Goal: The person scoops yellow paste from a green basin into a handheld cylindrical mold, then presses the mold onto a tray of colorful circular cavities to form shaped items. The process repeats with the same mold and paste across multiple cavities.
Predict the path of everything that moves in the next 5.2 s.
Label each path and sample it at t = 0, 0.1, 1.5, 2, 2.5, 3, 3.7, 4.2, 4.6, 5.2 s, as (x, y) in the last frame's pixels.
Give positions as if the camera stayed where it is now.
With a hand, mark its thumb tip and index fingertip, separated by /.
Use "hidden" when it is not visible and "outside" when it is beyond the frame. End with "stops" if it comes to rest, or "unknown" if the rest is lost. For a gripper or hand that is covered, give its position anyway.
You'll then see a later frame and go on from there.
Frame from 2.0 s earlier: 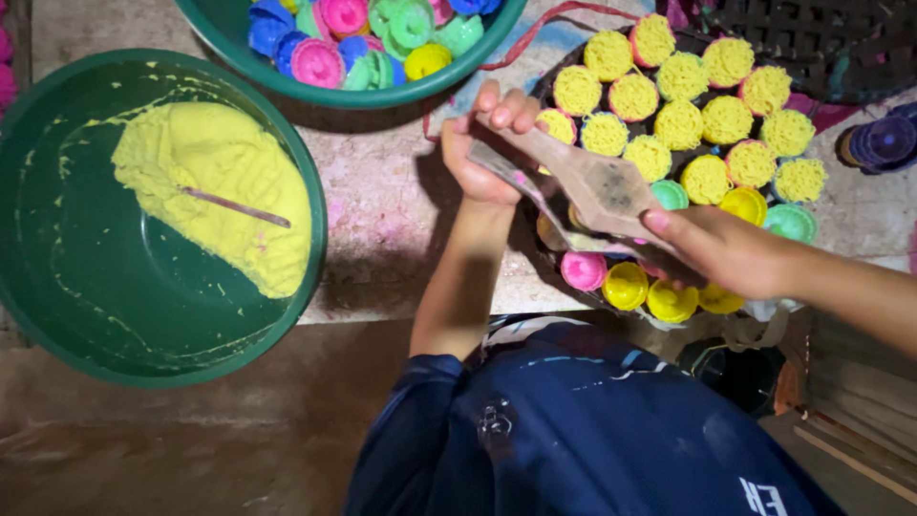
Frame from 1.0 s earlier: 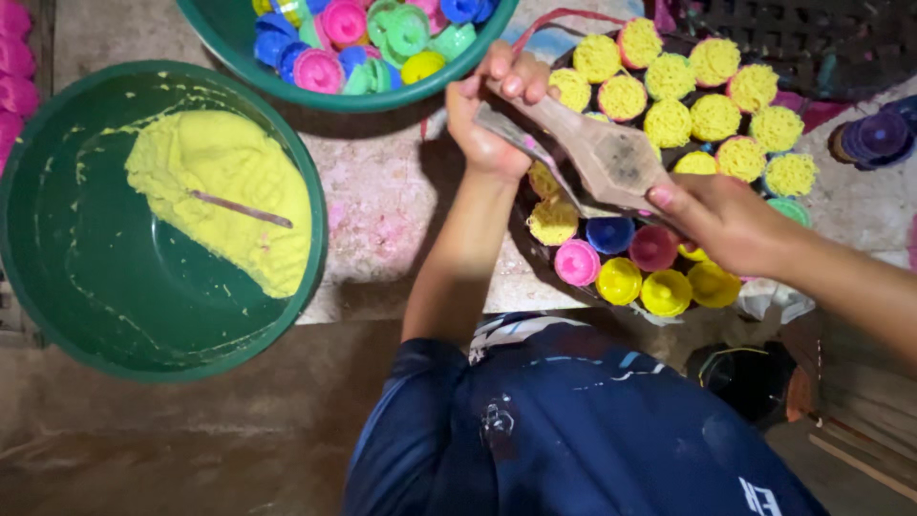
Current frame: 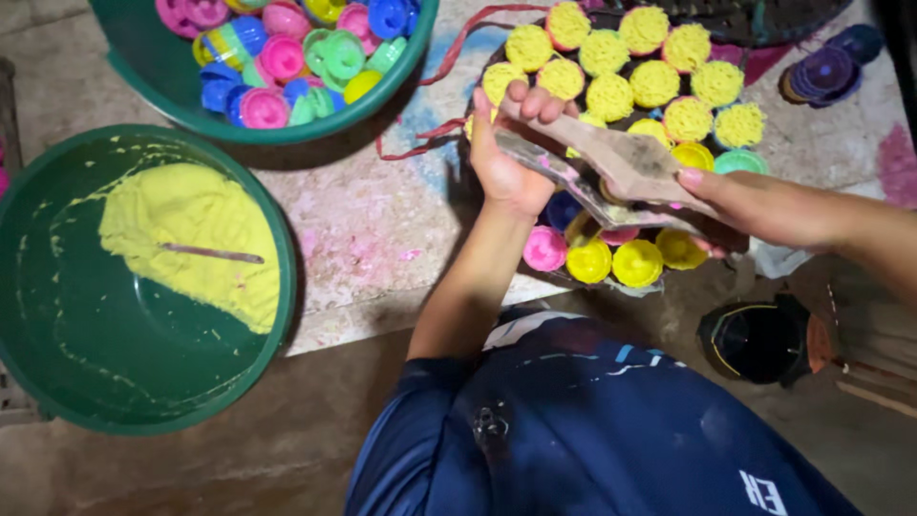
wooden press half with brass cylinder mold: (590, 201) (594, 199) (586, 191) (590, 181) (647, 145) outside outside (49, 456) (73, 460) (68, 470)
wooden press half with white plunger: (633, 163) (634, 162) (611, 160) (630, 163) (700, 132) outside outside outside outside outside
wooden-handled spatula: (212, 252) (212, 252) (212, 252) (212, 252) (212, 252) (212, 252) (212, 252) (146, 227) (187, 238) (240, 254)
left hand: (472, 93)/(514, 98) (469, 93)/(508, 104) (474, 95)/(498, 113) (486, 93)/(531, 95) (546, 239)/(532, 174) outside/(618, 488) outside (65, 425)/(15, 422) (58, 420)/(14, 434) (47, 432)/(5, 449)
right hand: (672, 177)/(682, 240) (666, 176)/(687, 238) (654, 183)/(655, 192) (674, 179)/(680, 197) (746, 182)/(716, 205) outside/(637, 484) outside (89, 287)/(73, 255) (138, 274)/(140, 265) (237, 308)/(230, 303)

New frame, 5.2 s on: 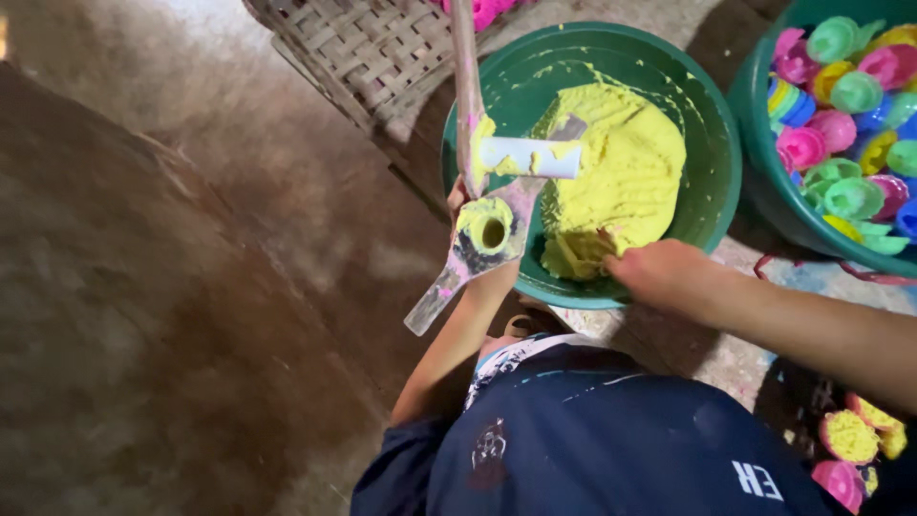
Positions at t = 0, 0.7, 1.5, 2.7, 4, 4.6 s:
wooden press half with brass cylinder mold: (487, 232) (579, 232) (544, 225) (514, 163) (736, 374) outside
wooden press half with white plunger: (476, 152) (619, 163) (572, 163) (516, 65) outside outside
wooden-handled spatula: (608, 247) (665, 202) (615, 237) (587, 216) (627, 184) (627, 184)
left hand: (523, 206)/(504, 185) (593, 233)/(579, 158) (562, 230)/(572, 171) (541, 152)/(519, 115) (743, 417)/(774, 383) outside
right hand: (635, 283)/(621, 272) (716, 223)/(695, 208) (689, 266)/(669, 243) (615, 249)/(605, 210) (903, 502)/outside outside

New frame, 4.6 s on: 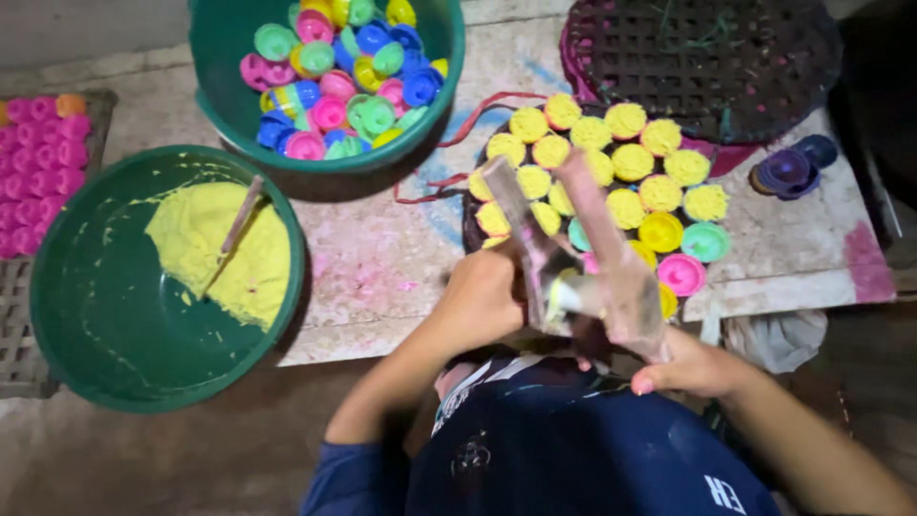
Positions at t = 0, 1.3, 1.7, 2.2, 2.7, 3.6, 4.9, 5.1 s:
wooden press half with brass cylinder mold: (545, 280) (604, 196) (544, 213) (492, 234) (477, 222) (481, 221) (540, 230) (566, 217)
wooden press half with white plunger: (626, 291) (669, 215) (603, 218) (533, 196) (509, 199) (513, 199) (575, 202) (600, 192)
round tray of colorful cups: (599, 215) (569, 213) stops
left hand: (529, 301)/(525, 253) (462, 243)/(453, 237) (458, 230)/(448, 218) (401, 145)/(431, 136) (395, 151)/(412, 150) (405, 141)/(420, 145) (485, 131)/(505, 118) (509, 115)/(523, 130)
right hand: (640, 384)/(579, 326) (631, 291)/(626, 236) (606, 275)/(570, 254) (579, 217)/(577, 268) (539, 218)/(561, 256) (540, 221)/(560, 266) (625, 224)/(607, 271) (628, 207)/(636, 266)

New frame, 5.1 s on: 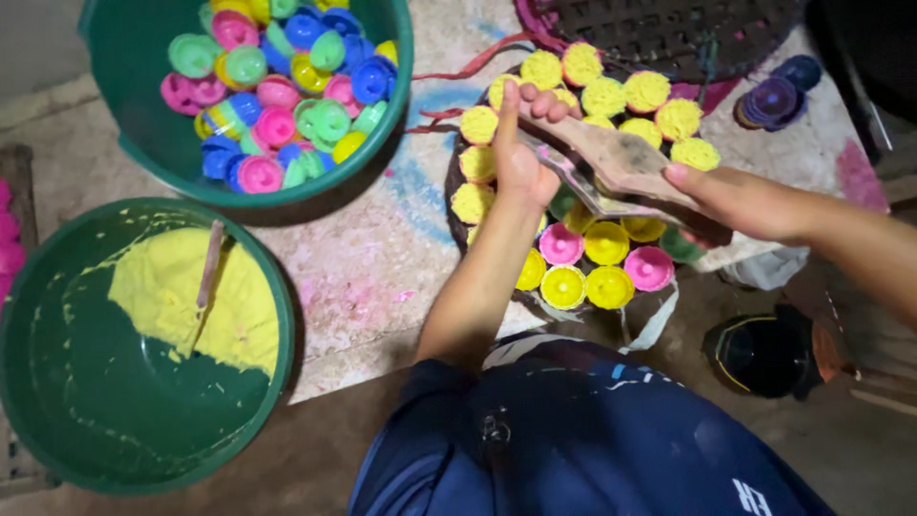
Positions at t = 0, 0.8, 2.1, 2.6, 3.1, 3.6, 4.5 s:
wooden press half with brass cylinder mold: (590, 195) (582, 174) (607, 152) (660, 116) (557, 496) outside (88, 505)
wooden press half with white plunger: (628, 161) (612, 152) (641, 135) (708, 96) (628, 492) outside outside
left hand: (507, 84)/(525, 99) (514, 73)/(523, 95) (538, 117)/(552, 136) (558, 184)/(548, 113) (599, 493)/(626, 444) outside (79, 462)/(24, 480)
right hand: (661, 171)/(673, 232) (648, 167)/(660, 204) (686, 155)/(686, 197) (740, 150)/(702, 175) outside/(648, 429) outside (185, 318)/(182, 312)

